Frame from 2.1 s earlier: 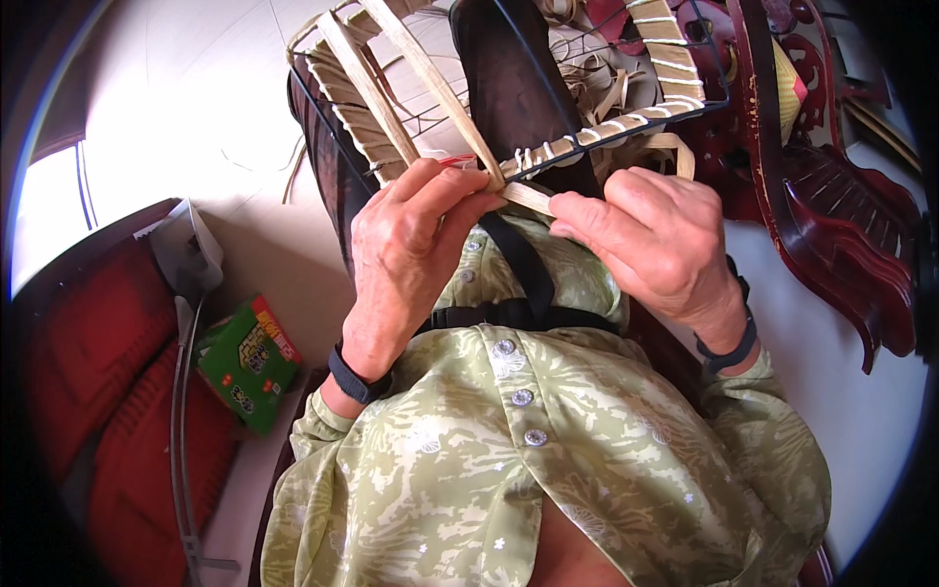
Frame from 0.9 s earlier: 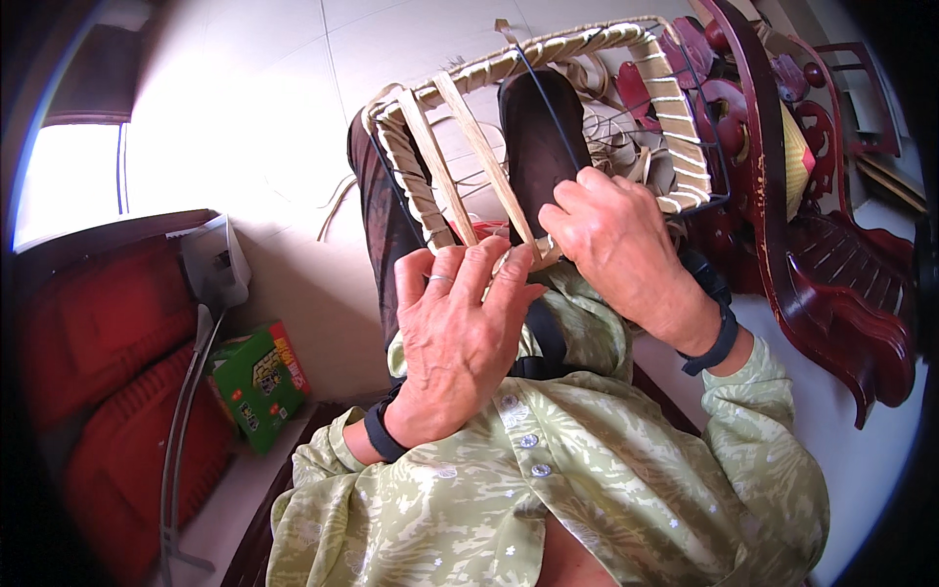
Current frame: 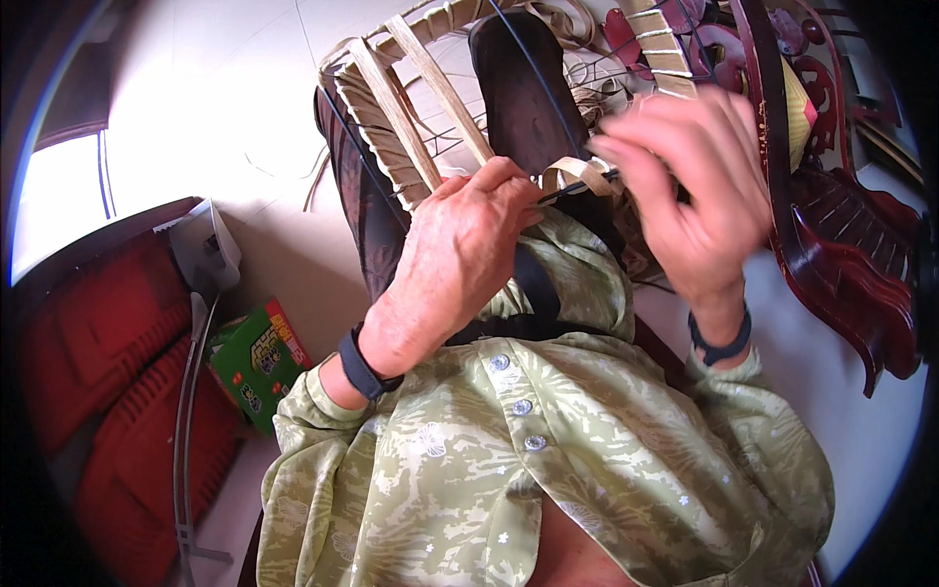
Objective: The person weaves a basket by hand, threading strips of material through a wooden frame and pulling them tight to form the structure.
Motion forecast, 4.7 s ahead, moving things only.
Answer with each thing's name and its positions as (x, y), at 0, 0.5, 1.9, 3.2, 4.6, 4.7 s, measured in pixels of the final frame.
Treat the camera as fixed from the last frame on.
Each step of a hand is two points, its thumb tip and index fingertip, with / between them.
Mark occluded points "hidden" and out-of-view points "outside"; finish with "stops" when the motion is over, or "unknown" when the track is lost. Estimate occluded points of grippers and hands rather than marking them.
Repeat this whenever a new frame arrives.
long tan weaving strip: (575, 170) (556, 215) (580, 184) (585, 198) (596, 196) (600, 201)
left hand: (521, 217)/(530, 195) (526, 215)/(529, 198) (546, 209)/(539, 199) (539, 206)/(552, 177) (533, 208)/(543, 188) (532, 210)/(546, 187)
right hand: (609, 145)/(617, 133) (562, 231)/(569, 226) (604, 236)/(590, 215) (598, 229)/(596, 203) (611, 231)/(605, 225) (636, 236)/(629, 230)

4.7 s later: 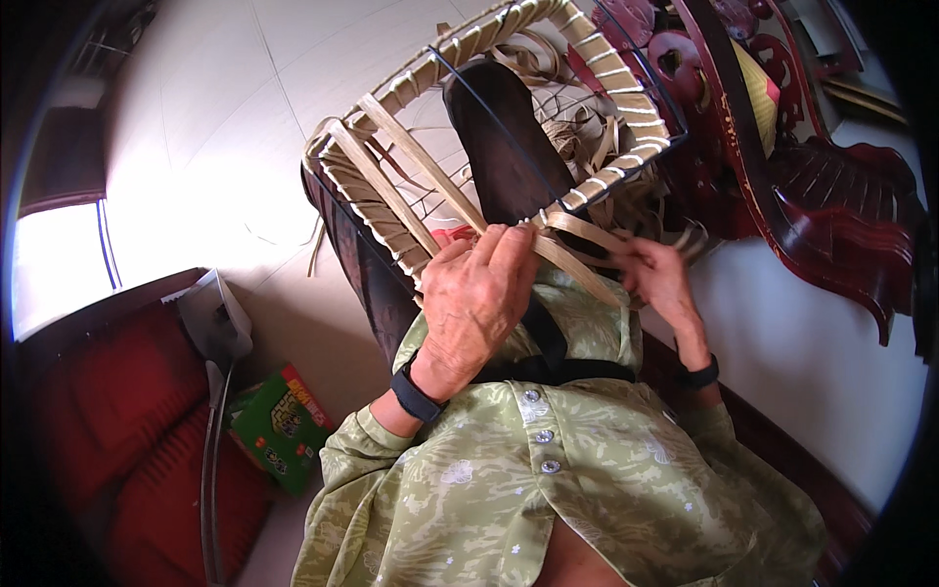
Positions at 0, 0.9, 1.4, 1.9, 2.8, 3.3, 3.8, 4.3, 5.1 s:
rectangular wire basket frame: (491, 129) (494, 140) (494, 134) (485, 138) (498, 144) (497, 142) (501, 138) (502, 140) (503, 148)
long tan weaving strip: (584, 230) (571, 204) (584, 188) (574, 209) (574, 255) (575, 204) (575, 206) (595, 236) (597, 210)
right hand: (625, 257)/(618, 253) (555, 247)/(548, 222) (626, 275)/(628, 292) (569, 255)/(572, 239) (607, 273)/(613, 284) (561, 253)/(574, 238) (568, 252)/(562, 248) (657, 266)/(663, 272) (597, 242)/(584, 218)

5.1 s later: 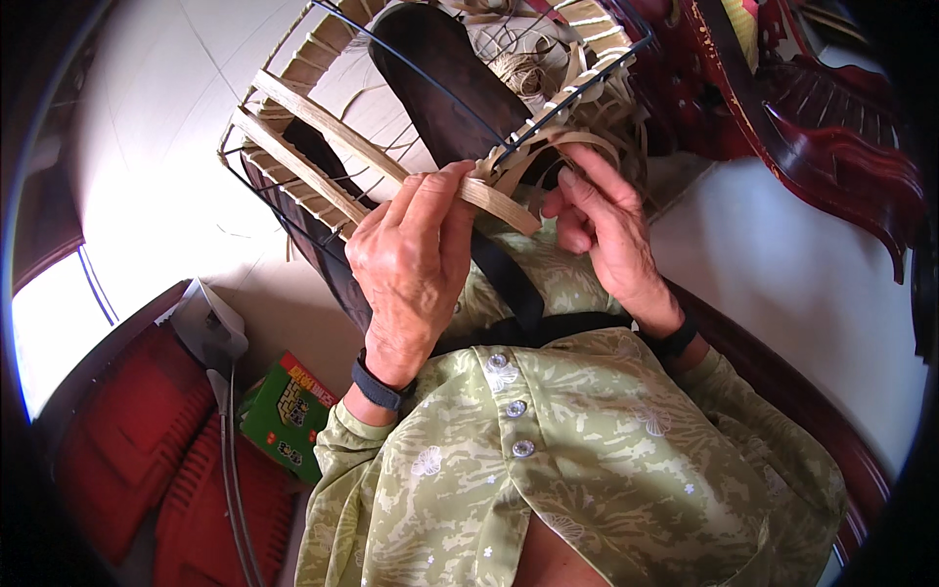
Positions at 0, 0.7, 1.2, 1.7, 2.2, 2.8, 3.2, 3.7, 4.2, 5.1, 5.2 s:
long tan weaving strip: (555, 141) (569, 155) (553, 38) (442, 71) (505, 84) (532, 187) (543, 185) (533, 151) (555, 181) (536, 91) (540, 90)
left hand: (463, 196)/(466, 166) (466, 198)/(480, 155) (461, 198)/(458, 172) (457, 200)/(450, 183) (455, 194)/(455, 173) (443, 201)/(481, 163) (442, 203)/(480, 163) (444, 206)/(476, 166) (442, 199)/(475, 160) stops
right hand: (563, 178)/(546, 153) (542, 173)/(528, 167) (477, 75)/(466, 75) unknown

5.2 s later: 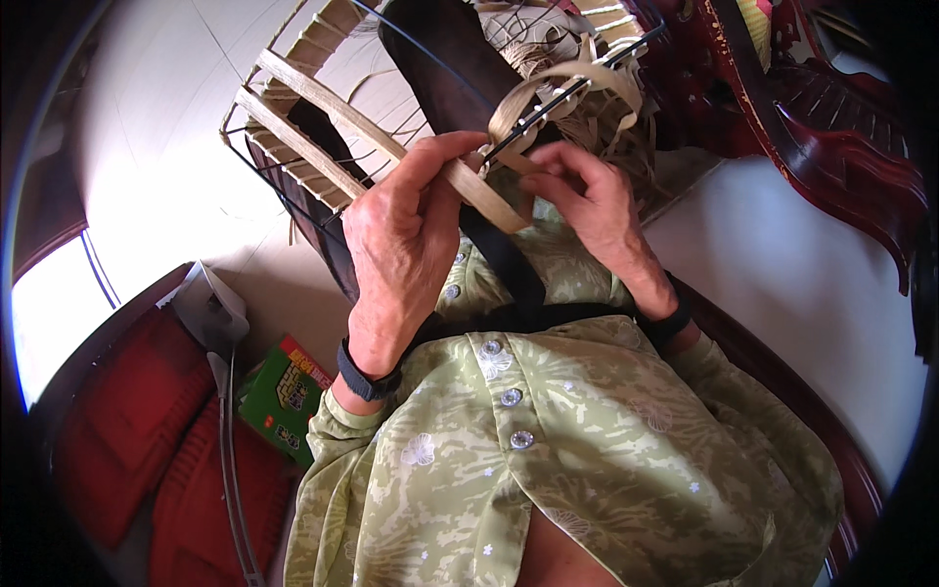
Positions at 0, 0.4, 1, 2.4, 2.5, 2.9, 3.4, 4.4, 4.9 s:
long tan weaving strip: (546, 76) (545, 175) (531, 121) (538, 94) (536, 97) (570, 162) (514, 184) (546, 161) (462, 48)
right hand: (534, 179)/(538, 172) (635, 214)/(641, 217) (532, 156)/(547, 142) (527, 152)/(541, 140) (524, 175)/(537, 165) (636, 219)/(646, 222) (549, 210)/(534, 158) (559, 227)/(552, 218) outside

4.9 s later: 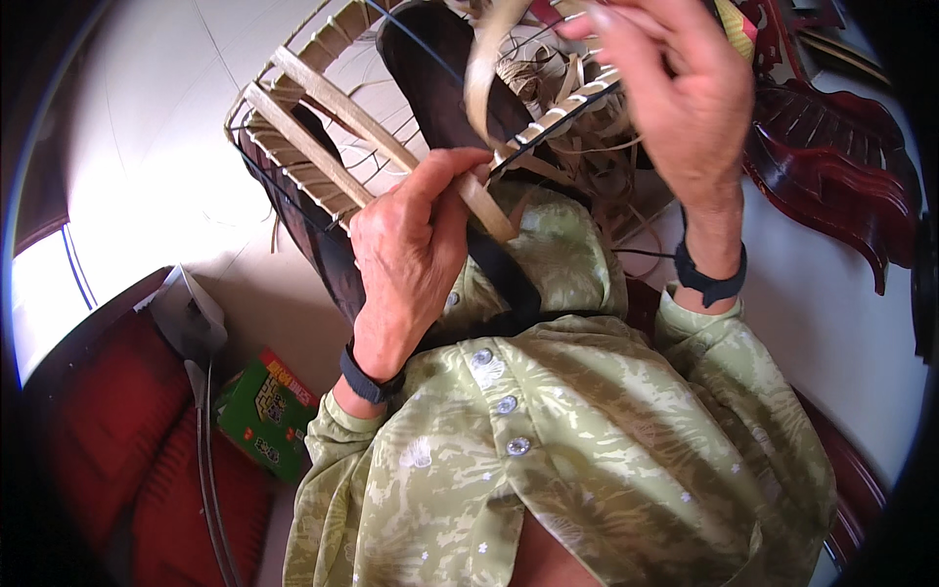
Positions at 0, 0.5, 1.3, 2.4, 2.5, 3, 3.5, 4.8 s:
rectangular wire basket frame: (440, 73) (441, 82) (442, 77) (441, 77) (444, 71) (436, 76) (419, 74) (407, 67)
long tan weaving strip: (484, 62) (531, 139) (513, 210) (576, 102) (539, 168) (506, 208) (502, 223) (494, 150)
left hand: (459, 185)/(478, 159) (452, 180)/(471, 157) (454, 183)/(474, 156) (451, 179)/(477, 152) (455, 176)/(480, 149) (460, 182)/(472, 148) (467, 185)/(466, 150) (484, 205)/(471, 185)
right hand: (592, 27)/outside (561, 188)/(561, 182) (527, 178)/(545, 140) (639, 199)/(646, 206) (648, 204)/(655, 208) (590, 183)/(596, 186) (500, 196)/(467, 175) (474, 112)/(468, 115)

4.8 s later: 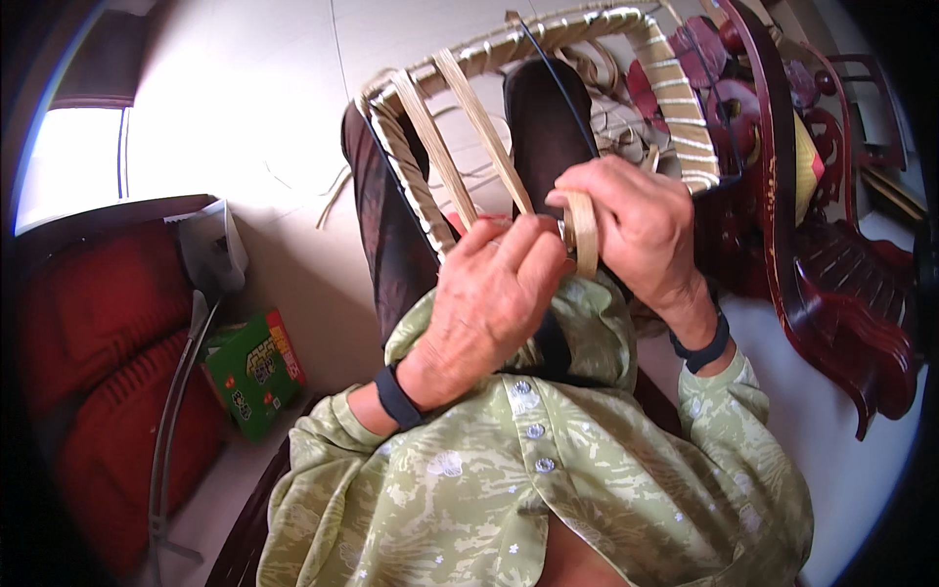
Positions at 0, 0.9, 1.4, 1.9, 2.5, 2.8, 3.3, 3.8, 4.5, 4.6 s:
rectangular wire basket frame: (537, 125) (558, 136) (550, 143) (552, 141) (553, 148) (548, 147) (555, 149) (565, 150) (546, 81) (539, 82)
long tan weaving strip: (582, 227) (608, 114) (587, 201) (599, 256) (638, 246) (641, 322) (627, 294) (610, 281) (591, 240) (590, 252)
left hand: (554, 269)/(552, 249) (558, 257)/(574, 234) (555, 256)/(555, 246) (554, 256)/(561, 241) (581, 245)/(590, 238) (570, 235)/(579, 232) (573, 229)/(586, 226) (583, 217)/(588, 218) (545, 173)/(551, 165) (538, 175)/(543, 170)
right hand: (579, 189)/(575, 190) (773, 86)/(763, 67) (558, 273)/(549, 252) (616, 257)/(612, 288) (665, 238)/(663, 280) (674, 411)/(649, 389) (597, 268)/(594, 251) (577, 241)/(583, 234) (560, 244)/(546, 237) (598, 275)/(589, 270)

